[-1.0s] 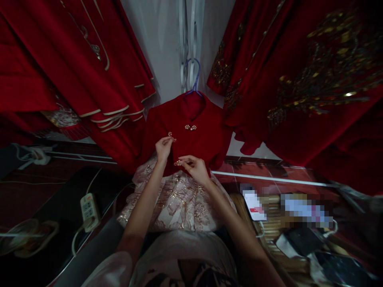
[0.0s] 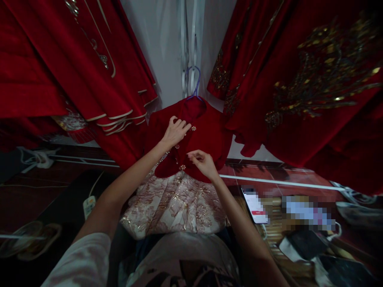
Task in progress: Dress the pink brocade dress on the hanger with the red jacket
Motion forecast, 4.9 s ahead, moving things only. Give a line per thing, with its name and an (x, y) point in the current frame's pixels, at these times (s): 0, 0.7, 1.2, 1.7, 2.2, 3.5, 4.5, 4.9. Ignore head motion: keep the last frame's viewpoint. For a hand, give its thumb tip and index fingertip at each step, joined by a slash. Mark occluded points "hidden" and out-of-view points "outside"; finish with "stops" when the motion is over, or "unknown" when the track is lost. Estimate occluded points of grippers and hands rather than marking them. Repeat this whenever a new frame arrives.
red jacket with ornate clasps: (191, 139) (192, 123) (190, 116) (153, 147) (150, 154) stops
pink brocade dress: (180, 203) (180, 203) (180, 203) (182, 183) (183, 182) (180, 187) (183, 187) (183, 185)
left hand: (187, 129)/(189, 127) (160, 109)/(158, 102) (153, 109)/(157, 104) (154, 116)/(157, 124) (159, 112)/(159, 113) (195, 139)/(196, 140) (191, 129)/(193, 130) (152, 128)/(154, 129)
right hand: (189, 157)/(187, 156) (195, 124)/(211, 116) (217, 114)/(225, 113) (233, 107)/(235, 123) (237, 115)/(235, 118) (245, 122)/(246, 124) (229, 111)/(227, 115) (228, 111)/(229, 116)

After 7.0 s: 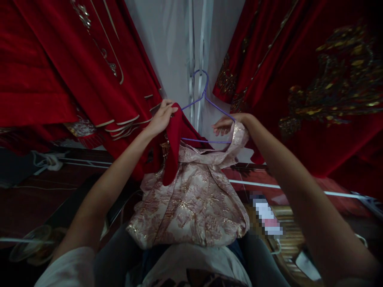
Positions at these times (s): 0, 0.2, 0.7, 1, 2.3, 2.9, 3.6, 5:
red jacket with ornate clasps: (175, 137) (179, 141) (186, 140) (186, 137) (194, 141) (195, 138) stops
pink brocade dress: (191, 195) (191, 203) stops
left hand: (174, 110)/(177, 115) (182, 111)/(183, 115) (189, 115)/(188, 115) (189, 117)/(189, 116) (191, 127)/(191, 125) (199, 145)/(199, 138) (198, 145)/(196, 142) (200, 143)/(205, 143)
right hand: (212, 125)/(220, 128) (197, 128)/(202, 129) (217, 107)/(228, 104) (228, 117)/(240, 114) (206, 130)/(214, 133) (204, 140)/(202, 138) (201, 142)/(201, 138) (204, 159)/(211, 136)

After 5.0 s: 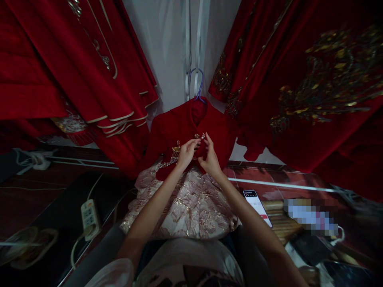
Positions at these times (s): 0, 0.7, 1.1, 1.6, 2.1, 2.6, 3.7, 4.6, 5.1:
left hand: (196, 141)/(201, 141) (202, 164)/(200, 161) (196, 156)/(198, 154) (182, 149)/(176, 145) (181, 147)/(179, 143) (180, 147)/(179, 145) (180, 166)/(181, 163) (184, 163)/(185, 160) (186, 162)/(185, 162)
right hand: (200, 157)/(206, 134) (211, 155)/(209, 152) (197, 160)/(201, 153) (200, 158)/(207, 156) (184, 147)/(186, 146) (183, 144)/(184, 144) (195, 162)/(193, 158) (189, 157)/(191, 157) (188, 159)/(189, 159)

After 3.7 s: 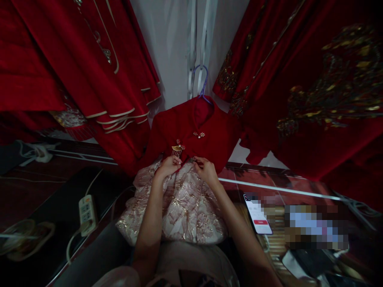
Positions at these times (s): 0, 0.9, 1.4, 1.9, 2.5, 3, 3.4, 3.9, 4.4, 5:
left hand: (180, 166)/(181, 163) (184, 163)/(185, 160) (185, 162)/(185, 162) (184, 163)/(184, 160) (185, 164)/(183, 162) (186, 163)/(183, 161) (187, 155)/(185, 153) (179, 147)/(181, 146) (180, 148)/(179, 147) (200, 138)/(202, 134)
right hand: (195, 163)/(193, 158) (189, 158)/(191, 158) (188, 159)/(189, 160) (188, 161)/(188, 157) (198, 158)/(198, 154) (189, 165)/(188, 160) (193, 162)/(192, 161) (196, 170)/(195, 169) (195, 171)/(194, 170) (206, 176)/(205, 174)

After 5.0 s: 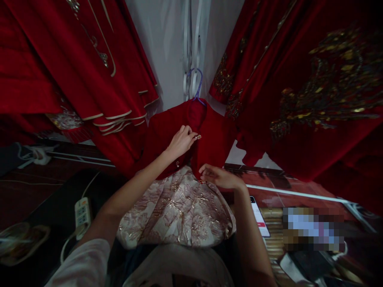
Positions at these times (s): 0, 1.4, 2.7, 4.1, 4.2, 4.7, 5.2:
red jacket with ornate clasps: (191, 140) (191, 123) (152, 149) (152, 149) (152, 149) (152, 149) hidden
pink brocade dress: (180, 207) (180, 207) (180, 193) (178, 192) stops
left hand: (195, 139)/(197, 136) (163, 123)/(166, 107) (160, 120)/(161, 119) (190, 142)/(193, 144) (190, 143)/(193, 144) (172, 128)/(175, 130) (147, 127)/(149, 129)
right hand: (201, 177)/(200, 176) (197, 126)/(212, 125) (230, 124)/(229, 124) (249, 132)/(248, 132) (248, 129)/(248, 128) (229, 117)/(230, 118) (229, 117)/(230, 119)

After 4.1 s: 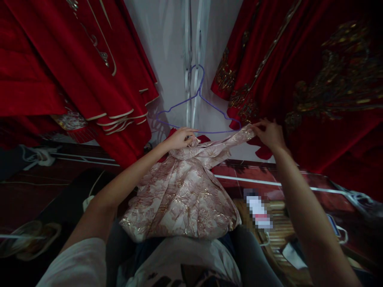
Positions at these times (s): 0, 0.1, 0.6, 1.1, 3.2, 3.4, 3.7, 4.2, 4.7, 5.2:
red jacket with ornate clasps: (165, 143) (165, 143) (165, 143) hidden hidden (156, 148) (155, 148) (151, 129) (168, 127) (177, 121)
left hand: (193, 139)/(196, 140) (194, 140)/(197, 141) (176, 125)/(178, 128) (150, 125)/(152, 127) unknown
right hand: (252, 127)/(251, 127) (252, 124)/(251, 123) (233, 113)/(233, 114) (232, 113)/(233, 115) (234, 111)/(238, 116) (234, 111)/(238, 115) (234, 111)/(238, 116) (237, 110)/(240, 113) (223, 115)/(231, 121) (193, 129)/(189, 133)

